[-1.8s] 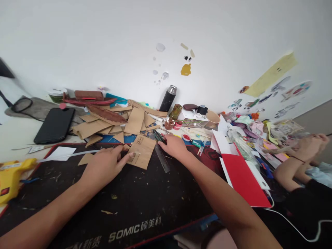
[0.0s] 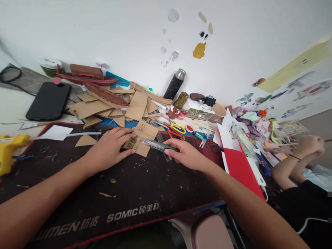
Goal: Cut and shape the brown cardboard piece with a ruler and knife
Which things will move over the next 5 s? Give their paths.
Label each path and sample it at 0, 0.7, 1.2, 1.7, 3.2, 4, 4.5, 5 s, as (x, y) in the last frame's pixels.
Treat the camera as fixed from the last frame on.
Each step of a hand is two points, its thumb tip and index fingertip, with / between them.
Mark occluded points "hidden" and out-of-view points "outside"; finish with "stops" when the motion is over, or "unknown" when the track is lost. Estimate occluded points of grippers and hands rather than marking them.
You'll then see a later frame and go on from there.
dark green utility knife: (158, 146) (152, 145) (151, 145) (150, 145) (157, 148) (156, 147) (150, 146) (150, 146)
right hand: (164, 151)/(163, 150) (156, 150)/(150, 143) (156, 151)/(150, 144) (155, 151)/(151, 144) (163, 153)/(161, 148) (161, 153)/(159, 147) (157, 152)/(153, 144) (157, 152)/(154, 145)

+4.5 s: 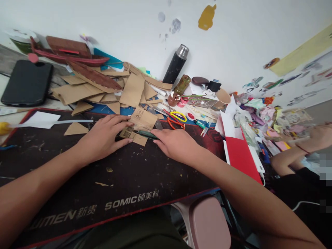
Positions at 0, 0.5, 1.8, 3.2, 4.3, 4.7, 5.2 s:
right hand: (155, 140)/(151, 132) (155, 141)/(152, 134) (160, 143)/(157, 137) (155, 142)/(151, 133) (154, 141)/(148, 132) (154, 140)/(149, 132) (156, 139)/(150, 130)

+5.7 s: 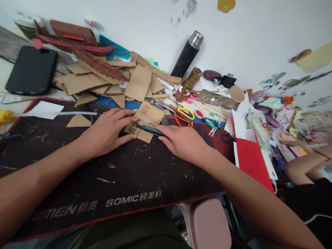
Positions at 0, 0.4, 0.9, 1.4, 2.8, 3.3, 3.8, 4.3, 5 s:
dark green utility knife: (153, 130) (152, 129) (152, 130) (157, 133) (154, 130) (160, 129) (165, 137) (166, 138) (165, 140)
left hand: (137, 136)/(139, 121) (137, 136)/(140, 121) (137, 136)/(140, 120) (137, 136)/(140, 121) (137, 136)/(140, 121) (139, 138)/(140, 124) (144, 145)/(141, 129) (142, 140)/(140, 125) (142, 137)/(140, 124)
right hand: (161, 137)/(154, 126) (160, 137)/(154, 127) (160, 138)/(157, 130) (165, 138)/(161, 131) (161, 136)/(155, 127) (164, 134)/(159, 129) (168, 142)/(163, 136) (169, 144)/(164, 137) (169, 147)/(164, 139)

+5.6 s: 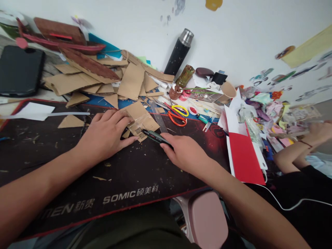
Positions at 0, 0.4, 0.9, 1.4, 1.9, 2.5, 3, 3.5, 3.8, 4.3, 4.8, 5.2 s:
brown cardboard piece with one reddish side: (136, 121) (137, 121) (136, 122) (138, 121) (128, 104) (118, 114) (132, 127) (133, 130) (130, 133) (129, 134) (131, 135) (134, 132)
dark green utility knife: (157, 138) (154, 138) (164, 135) (158, 114) (157, 107) (161, 113) stops
left hand: (137, 136)/(134, 122) (137, 135)/(133, 123) (136, 135)/(133, 123) (141, 142)/(144, 125) (122, 117)/(126, 114) (91, 87)/(92, 99) unknown
right hand: (162, 144)/(159, 140) (161, 148)/(160, 144) (168, 140)/(163, 133) (162, 118)/(159, 112) (159, 112)/(156, 110) (131, 104)/(129, 109) (135, 114)/(134, 119) (133, 114)/(133, 119) (133, 115)/(135, 121) (131, 114)/(133, 121) (132, 113)/(134, 119) (135, 112)/(137, 117)

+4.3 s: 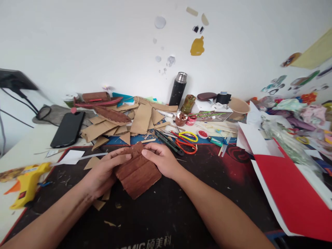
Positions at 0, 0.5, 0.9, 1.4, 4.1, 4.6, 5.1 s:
brown cardboard piece with one reddish side: (137, 171) (140, 172) (142, 168) (143, 170) (114, 166) (117, 168) (125, 171)
right hand: (138, 152)/(141, 156) (140, 150)/(143, 154) (142, 148)/(145, 152) (142, 148)/(144, 152) (131, 159)/(139, 160) (135, 161)/(138, 161) (135, 163)/(140, 162)

